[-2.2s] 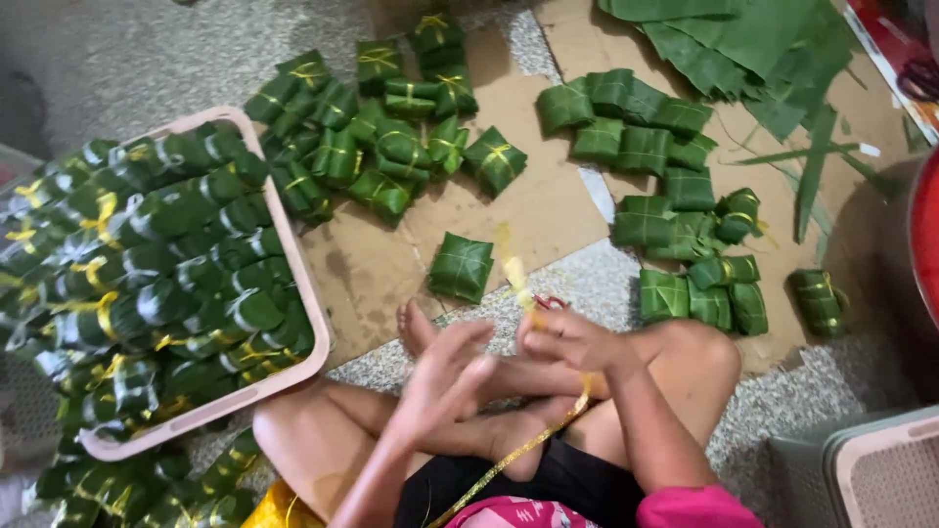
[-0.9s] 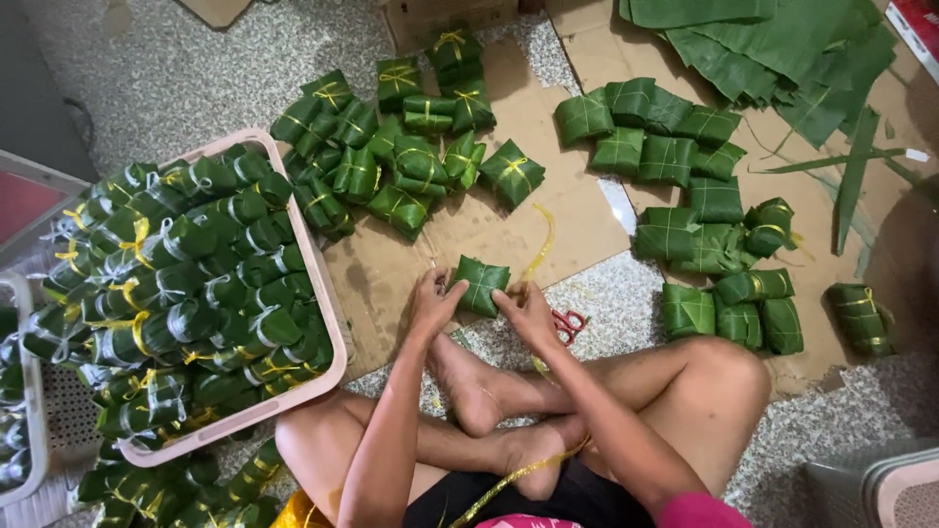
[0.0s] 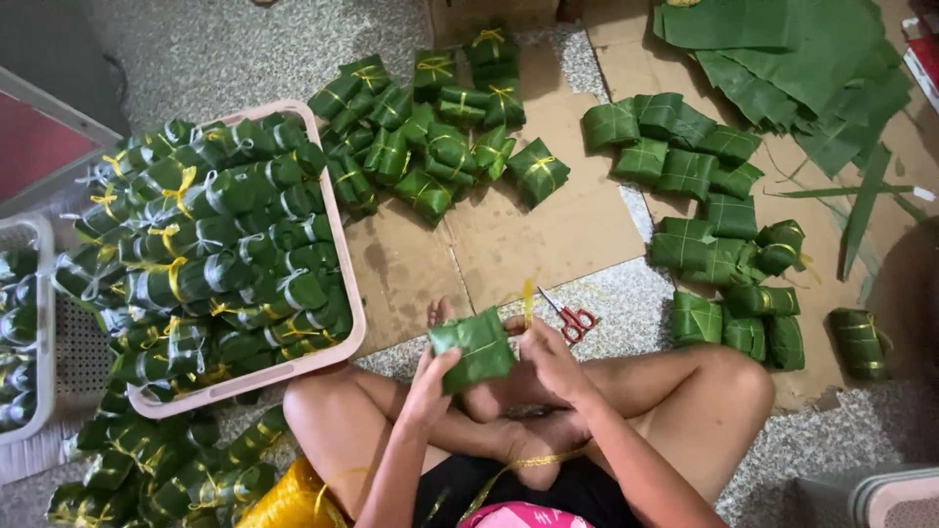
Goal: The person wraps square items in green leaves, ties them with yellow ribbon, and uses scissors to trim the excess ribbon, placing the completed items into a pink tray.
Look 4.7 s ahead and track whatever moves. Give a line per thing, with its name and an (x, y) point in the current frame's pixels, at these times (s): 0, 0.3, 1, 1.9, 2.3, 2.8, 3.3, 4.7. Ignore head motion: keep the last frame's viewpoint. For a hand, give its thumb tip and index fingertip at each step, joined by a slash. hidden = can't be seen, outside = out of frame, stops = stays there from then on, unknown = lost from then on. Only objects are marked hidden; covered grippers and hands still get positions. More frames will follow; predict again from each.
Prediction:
square green leaf parcel: (474, 351) (482, 389) (479, 388) (459, 340) (484, 385) (492, 392) (480, 325) (463, 283)
yellow ribbon strand: (528, 315) (486, 332) (471, 330) (493, 398) (508, 382) (480, 386) (482, 334) (458, 375)
left hand: (459, 351)/(455, 325) (462, 399)/(462, 362) (464, 403)/(468, 357) (443, 347)/(441, 319) (484, 401)/(477, 353) (465, 399)/(482, 357) (479, 336)/(455, 309) (423, 250)/(429, 258)
right hand: (522, 329)/(506, 326) (494, 366)/(490, 371) (489, 384)/(486, 387) (506, 431)/(507, 425) (507, 374)/(520, 366) (491, 351)/(494, 355) (488, 355)/(485, 334) (455, 310)/(479, 290)

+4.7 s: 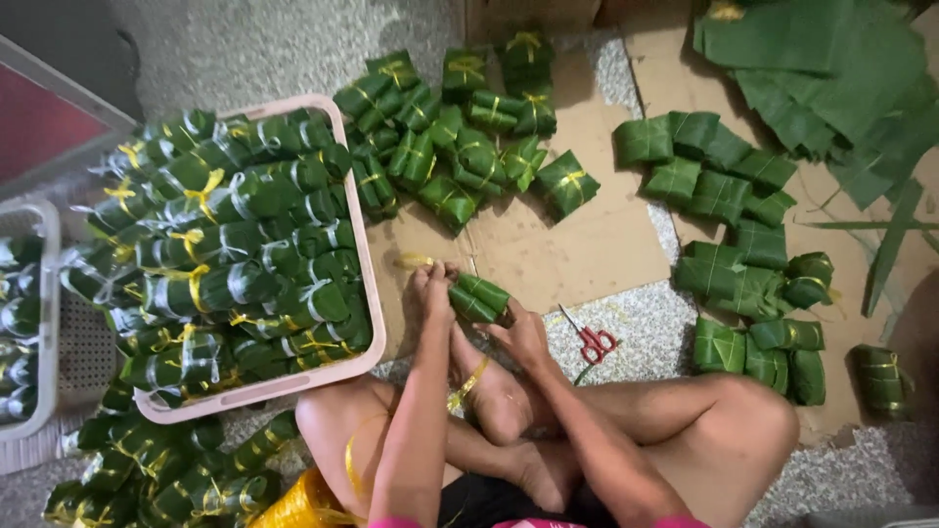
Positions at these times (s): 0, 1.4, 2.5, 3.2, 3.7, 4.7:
square green leaf parcel: (478, 298) (486, 301) (500, 313) (494, 297) stops
yellow ribbon strand: (464, 389) (451, 404) (472, 342) (461, 345) (460, 346) (495, 350)
left hand: (436, 257)/(441, 265) (448, 287)/(446, 286) (485, 300)/(487, 302) (493, 293)/(496, 289) (486, 296)/(495, 292) (495, 300)/(496, 309)
right hand: (469, 325)/(494, 305) (498, 298)/(516, 319) (475, 296)/(477, 292) (501, 291)/(506, 290) (499, 291)/(503, 282) (500, 298)/(497, 302)

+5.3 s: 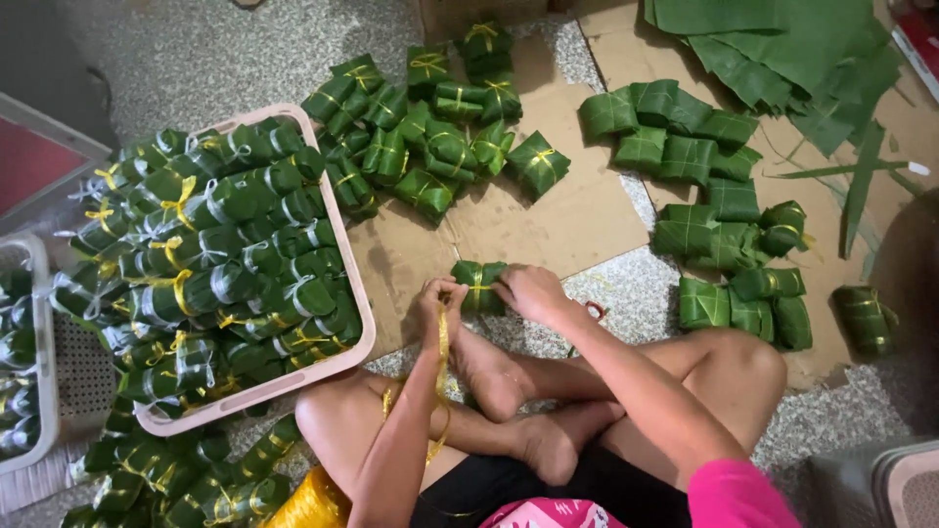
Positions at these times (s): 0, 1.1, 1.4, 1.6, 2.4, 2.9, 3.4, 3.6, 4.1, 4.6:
yellow ribbon strand: (443, 340) (458, 331) (475, 333) (472, 313) (495, 337) (481, 352) (482, 354) (483, 348) (486, 351) (472, 356)
left hand: (468, 287)/(461, 292) (478, 286)/(478, 286) (482, 292)/(479, 285) (486, 299)/(485, 289) (474, 295)/(474, 290) (474, 292)/(474, 286) (472, 290)/(461, 280) (477, 297)/(470, 288) stops
right hand: (496, 284)/(506, 288) (485, 282)/(506, 291) (486, 303)/(508, 298) (495, 280)/(509, 290) (527, 314)/(516, 304) (477, 291)/(482, 288) (479, 290)/(486, 290) (481, 291)/(489, 288) (487, 298)/(491, 292) (483, 299)/(487, 299)

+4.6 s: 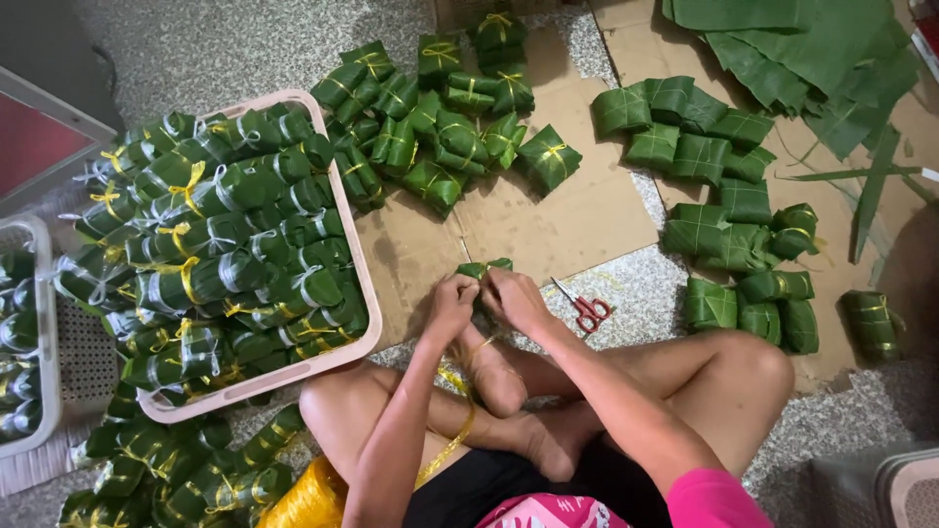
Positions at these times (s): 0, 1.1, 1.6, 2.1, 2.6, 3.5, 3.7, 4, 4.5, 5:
square green leaf parcel: (483, 285) (488, 286) (502, 281) (493, 281) stops
red-handled scissors: (585, 309) (585, 309) (584, 304) (586, 302) (539, 310) (567, 310) (550, 321) (526, 336) (503, 333) (487, 317)
yellow ribbon strand: (472, 352) (467, 362) (474, 388) (452, 332) (466, 335) (454, 403) stops
left hand: (477, 288)/(476, 289) (475, 296)/(470, 301) (512, 291)/(514, 279) (477, 272)/(474, 264) (488, 275)/(484, 270) (464, 285)/(481, 254) (467, 299)/(477, 268) (470, 299)/(467, 272) (465, 285)/(464, 285) (468, 293)/(461, 295)
right hand: (486, 295)/(490, 295) (515, 282)/(517, 277) (590, 316)/(605, 303) (592, 312)/(599, 309) (535, 333)/(556, 315) (554, 324)/(562, 312) (538, 336)/(543, 328) (518, 349)/(524, 346) (506, 345)/(512, 347) (487, 323)/(490, 337)

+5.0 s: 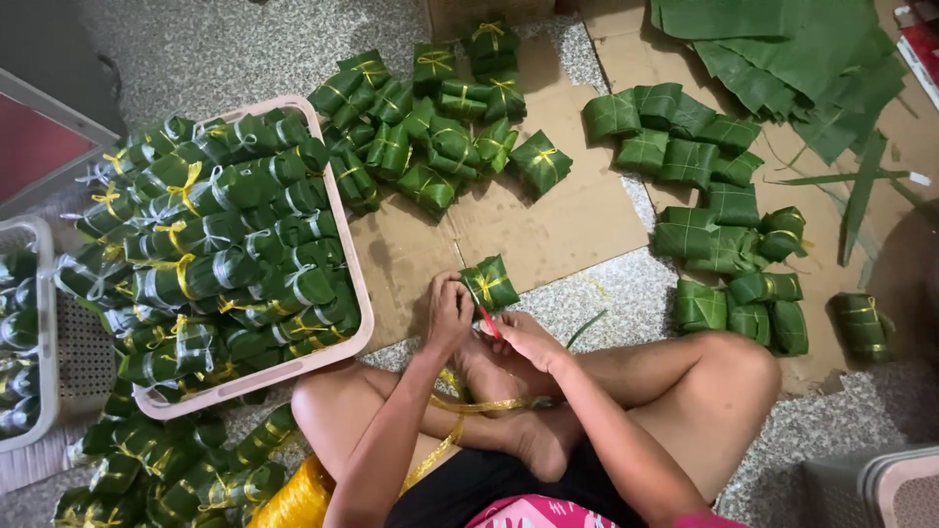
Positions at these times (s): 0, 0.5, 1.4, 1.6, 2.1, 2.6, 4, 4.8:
red-handled scissors: (487, 318) (551, 300) (534, 291) (534, 290) (535, 284) (532, 287) (525, 292) (527, 323)
left hand: (470, 295)/(463, 297) (475, 299)/(475, 265) (503, 295)/(494, 267) (509, 295)/(494, 271) (490, 278)/(489, 252) (489, 270)/(489, 267) (482, 278)/(482, 277) (490, 285)/(483, 281)
right hand: (489, 325)/(492, 339) (537, 316)/(542, 307) (523, 309)/(529, 303) (522, 308)/(528, 302) (513, 300)/(525, 292) (512, 301)/(525, 295) (507, 310)/(520, 299) (508, 321)/(507, 341)

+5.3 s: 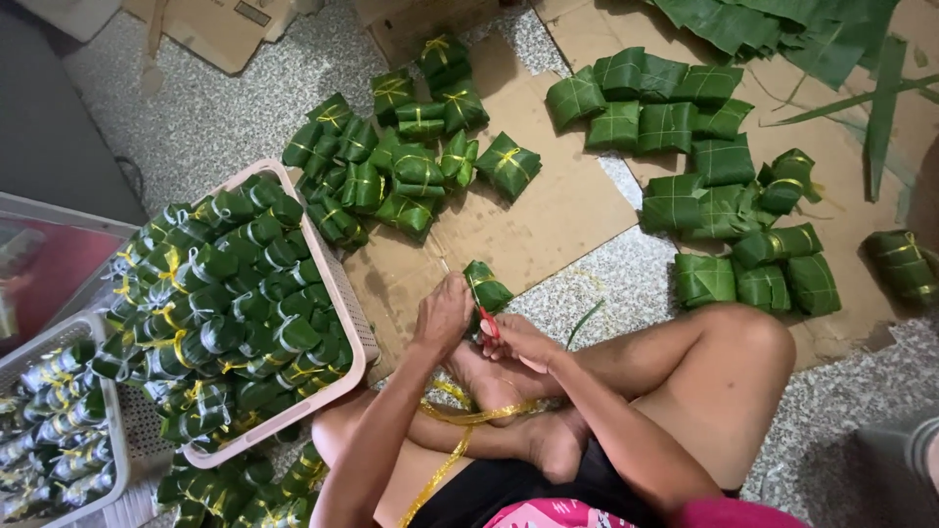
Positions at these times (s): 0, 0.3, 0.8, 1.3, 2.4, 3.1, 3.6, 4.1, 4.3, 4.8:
square green leaf parcel: (486, 289) (487, 289) (486, 283) (459, 280) (469, 293) (468, 286) (463, 282) (467, 288) stops
red-handled scissors: (486, 318) (487, 317) (554, 280) (519, 313) (479, 330) (522, 300) (517, 295) (508, 301) (505, 304) (501, 309)
left hand: (469, 292)/(462, 290) (472, 296)/(465, 295) (495, 314)/(466, 267) (448, 288)/(436, 273) (460, 308)/(452, 309) (464, 310)/(456, 268) (488, 311)/(468, 273) (484, 317)/(470, 288) (483, 315)/(454, 285) (471, 304)/(464, 299)
right hand: (480, 317)/(486, 336) (477, 318)/(491, 332) (542, 287)/(537, 295) (506, 318)/(513, 326) (470, 338)/(486, 350) (506, 310)/(515, 313) (501, 302)/(506, 310) (493, 311)/(500, 314) (492, 314)/(499, 317) (488, 319)/(496, 319)

